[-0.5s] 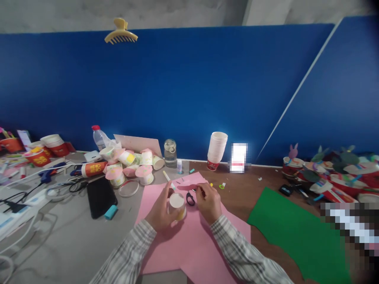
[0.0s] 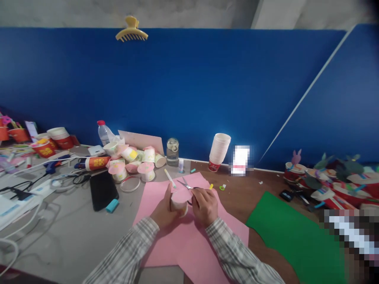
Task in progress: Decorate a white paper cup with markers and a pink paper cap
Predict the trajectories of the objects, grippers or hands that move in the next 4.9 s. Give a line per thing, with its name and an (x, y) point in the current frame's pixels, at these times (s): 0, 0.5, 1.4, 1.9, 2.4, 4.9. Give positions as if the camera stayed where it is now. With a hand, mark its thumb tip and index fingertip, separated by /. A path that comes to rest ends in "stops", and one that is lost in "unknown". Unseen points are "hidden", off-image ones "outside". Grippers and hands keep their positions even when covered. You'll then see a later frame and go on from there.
white paper cup with yellow-green drawings: (179, 206) (181, 207) (180, 207) (180, 208) (177, 208) (181, 213)
pink paper cap: (182, 194) (184, 190) (180, 196) (183, 199) (179, 199) (180, 202)
right hand: (195, 194)/(189, 191) (196, 189)/(192, 188) (192, 199)/(185, 197) (199, 191)/(192, 186) (181, 202)/(176, 193) (184, 200)/(179, 193)

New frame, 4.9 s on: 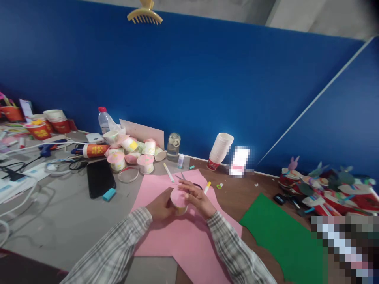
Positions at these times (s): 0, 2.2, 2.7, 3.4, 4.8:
white paper cup with yellow-green drawings: (179, 207) (188, 213) (188, 214) (191, 218) (191, 218)
pink paper cap: (179, 196) (183, 202) (183, 203) (182, 204) (183, 208)
left hand: (184, 212)/(187, 191) (186, 215)/(191, 196) (183, 216)/(186, 196) (174, 206)/(177, 190) (178, 200)/(171, 205)
right hand: (184, 194)/(178, 187) (189, 184)/(190, 198) (184, 188)/(188, 196) (184, 189)/(187, 197) (192, 206)/(197, 214)

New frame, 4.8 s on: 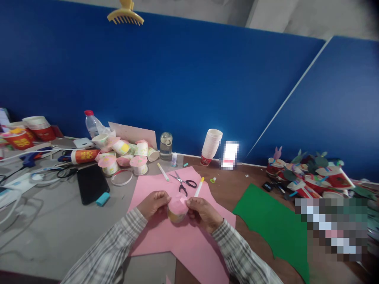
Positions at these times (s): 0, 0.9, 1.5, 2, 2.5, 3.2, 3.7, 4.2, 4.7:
pink paper cap: (178, 204) (180, 204) (180, 205) (181, 206) (184, 203) (186, 203) (186, 203) (187, 198) (190, 197)
left hand: (173, 197)/(166, 203) (171, 195)/(168, 204) (177, 191)/(170, 197) (177, 194)/(169, 200) unknown

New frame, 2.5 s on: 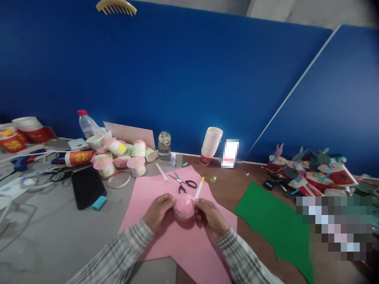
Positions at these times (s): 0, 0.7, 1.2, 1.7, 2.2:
pink paper cap: (184, 206) (186, 206) (186, 206) (187, 201) (190, 199)
right hand: (195, 199)/(198, 209) (195, 202)/(197, 208) (195, 201)/(198, 208) (196, 206)/(199, 211) (197, 202)/(200, 202)

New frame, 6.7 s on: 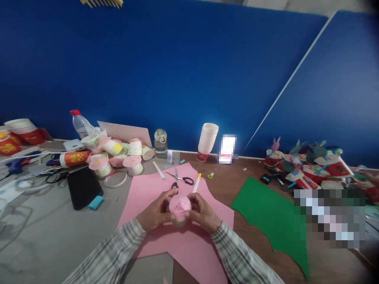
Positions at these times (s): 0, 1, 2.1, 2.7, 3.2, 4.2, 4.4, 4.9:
left hand: (176, 216)/(176, 191) (174, 217)/(178, 191) (177, 208)/(181, 198) (180, 204)/(181, 201) (175, 200)/(180, 199) (179, 221)/(175, 189) (183, 223)/(179, 192) (181, 222)/(183, 196)
right hand: (184, 214)/(186, 201) (182, 221)/(182, 193) (180, 220)/(180, 204) (193, 218)/(189, 189) (179, 215)/(177, 197) (178, 220)/(179, 195) (182, 217)/(179, 196) (184, 220)/(186, 193)

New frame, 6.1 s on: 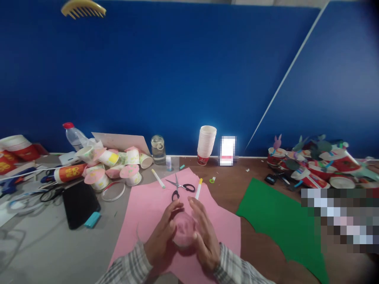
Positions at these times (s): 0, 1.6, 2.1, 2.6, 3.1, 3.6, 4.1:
white paper cup with yellow-green drawings: (184, 240) (181, 228) (181, 232) (180, 226) stops
pink paper cap: (184, 226) (182, 219) (182, 209) (186, 205) stops
right hand: (193, 229)/(193, 203) (178, 238)/(181, 206) (204, 216)/(192, 196) (189, 223)/(188, 194) (188, 218)/(184, 197) (187, 221)/(184, 197) (187, 221)/(184, 197)

